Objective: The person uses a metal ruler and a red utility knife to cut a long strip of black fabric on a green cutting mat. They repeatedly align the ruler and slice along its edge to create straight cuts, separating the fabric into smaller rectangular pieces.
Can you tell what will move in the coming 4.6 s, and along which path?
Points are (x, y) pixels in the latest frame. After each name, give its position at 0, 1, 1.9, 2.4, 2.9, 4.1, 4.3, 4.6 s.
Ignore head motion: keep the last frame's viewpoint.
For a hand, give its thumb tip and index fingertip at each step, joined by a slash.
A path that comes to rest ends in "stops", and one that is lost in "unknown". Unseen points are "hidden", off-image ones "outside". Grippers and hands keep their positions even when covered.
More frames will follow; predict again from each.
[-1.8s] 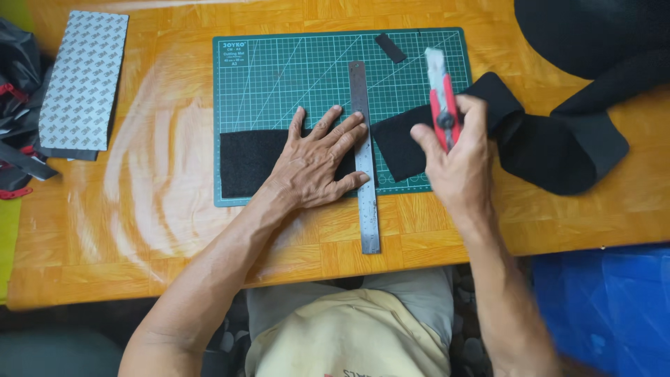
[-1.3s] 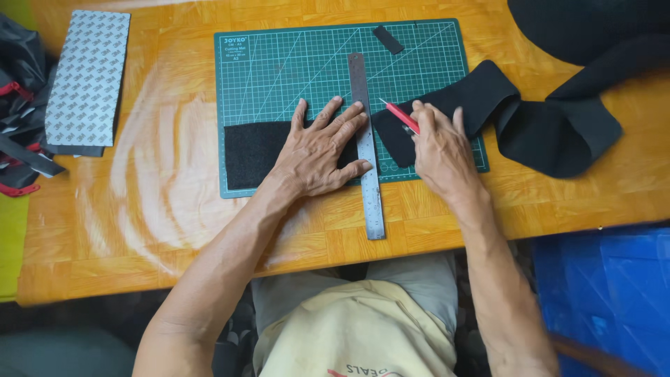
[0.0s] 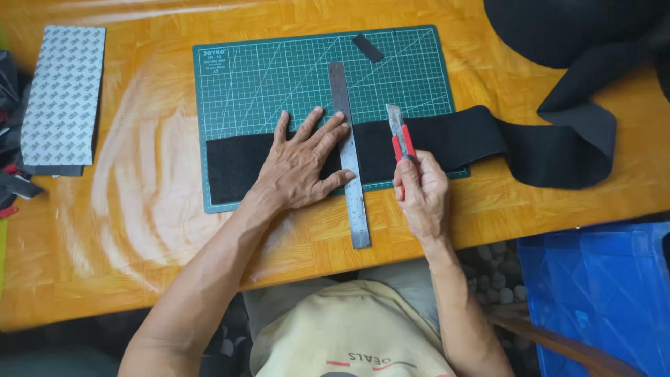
red utility knife: (402, 147) (380, 152) (399, 161) (406, 122) (411, 119) (393, 118) (388, 122) (389, 122)
left hand: (354, 176)/(347, 127) (370, 150)/(390, 134) (389, 155)/(403, 139) (350, 156)/(345, 124) (352, 159)/(345, 125) (348, 165)/(347, 125) stops
right hand: (404, 159)/(394, 161) (382, 175)/(388, 164) (385, 183)/(408, 162) (390, 137)/(411, 123) (399, 138)/(419, 116) (383, 134)/(400, 118) (380, 140)/(396, 124) (380, 138)/(396, 123)

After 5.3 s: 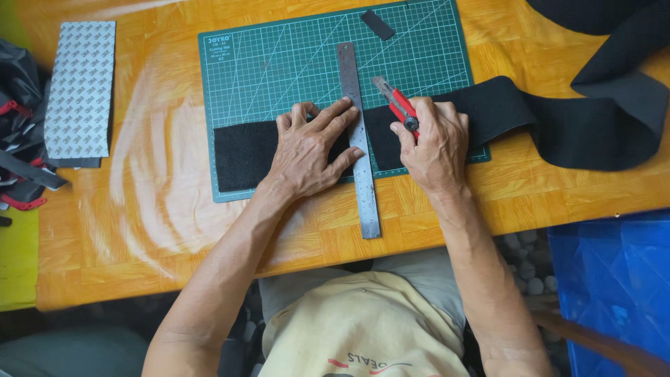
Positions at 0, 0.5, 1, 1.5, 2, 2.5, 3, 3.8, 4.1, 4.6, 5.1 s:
red utility knife: (400, 107) (400, 107) (405, 109) (383, 173) (371, 175) (389, 140) (370, 137) (366, 126) (367, 137) (372, 132) (366, 125)
right hand: (389, 123)/(408, 106) (389, 124)/(407, 105) (393, 122)/(409, 104) (365, 188)/(387, 171) (359, 187)/(376, 172) (387, 165)/(396, 129) (375, 159)/(379, 124) (364, 160)/(372, 127) (369, 174)/(375, 142) (370, 159)/(377, 123) (362, 156)/(369, 117)

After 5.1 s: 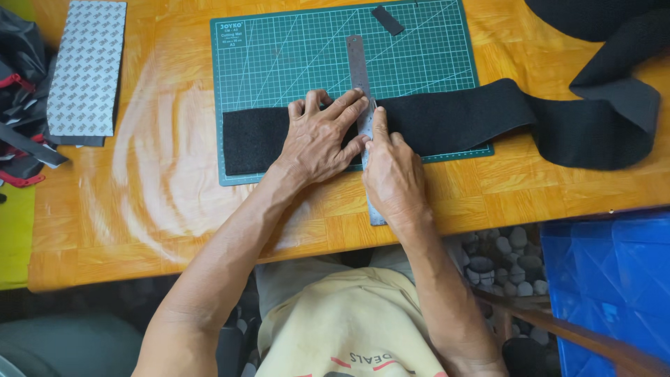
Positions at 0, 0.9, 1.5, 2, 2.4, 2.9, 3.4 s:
red utility knife: (376, 115) (380, 146) (435, 82) (440, 58) (385, 69) (357, 102) (368, 91)
metal ruler: (365, 130) (365, 130) (365, 130) (354, 132) stops
long black fabric strip: (524, 109) (524, 109) (540, 112) (549, 112) (523, 120) stops
left hand: (365, 140)/(367, 99) (364, 139)/(366, 100) (363, 141)/(362, 100) (350, 141)/(348, 92) (344, 108)/(330, 79) (324, 78)/(304, 61) (279, 66)/(266, 58)
right hand: (371, 146)/(379, 107) (380, 184)/(384, 148) (434, 105)/(450, 95) (435, 83)/(454, 70) (388, 85)/(389, 58) (360, 119)/(356, 88) (372, 109)/(375, 77)

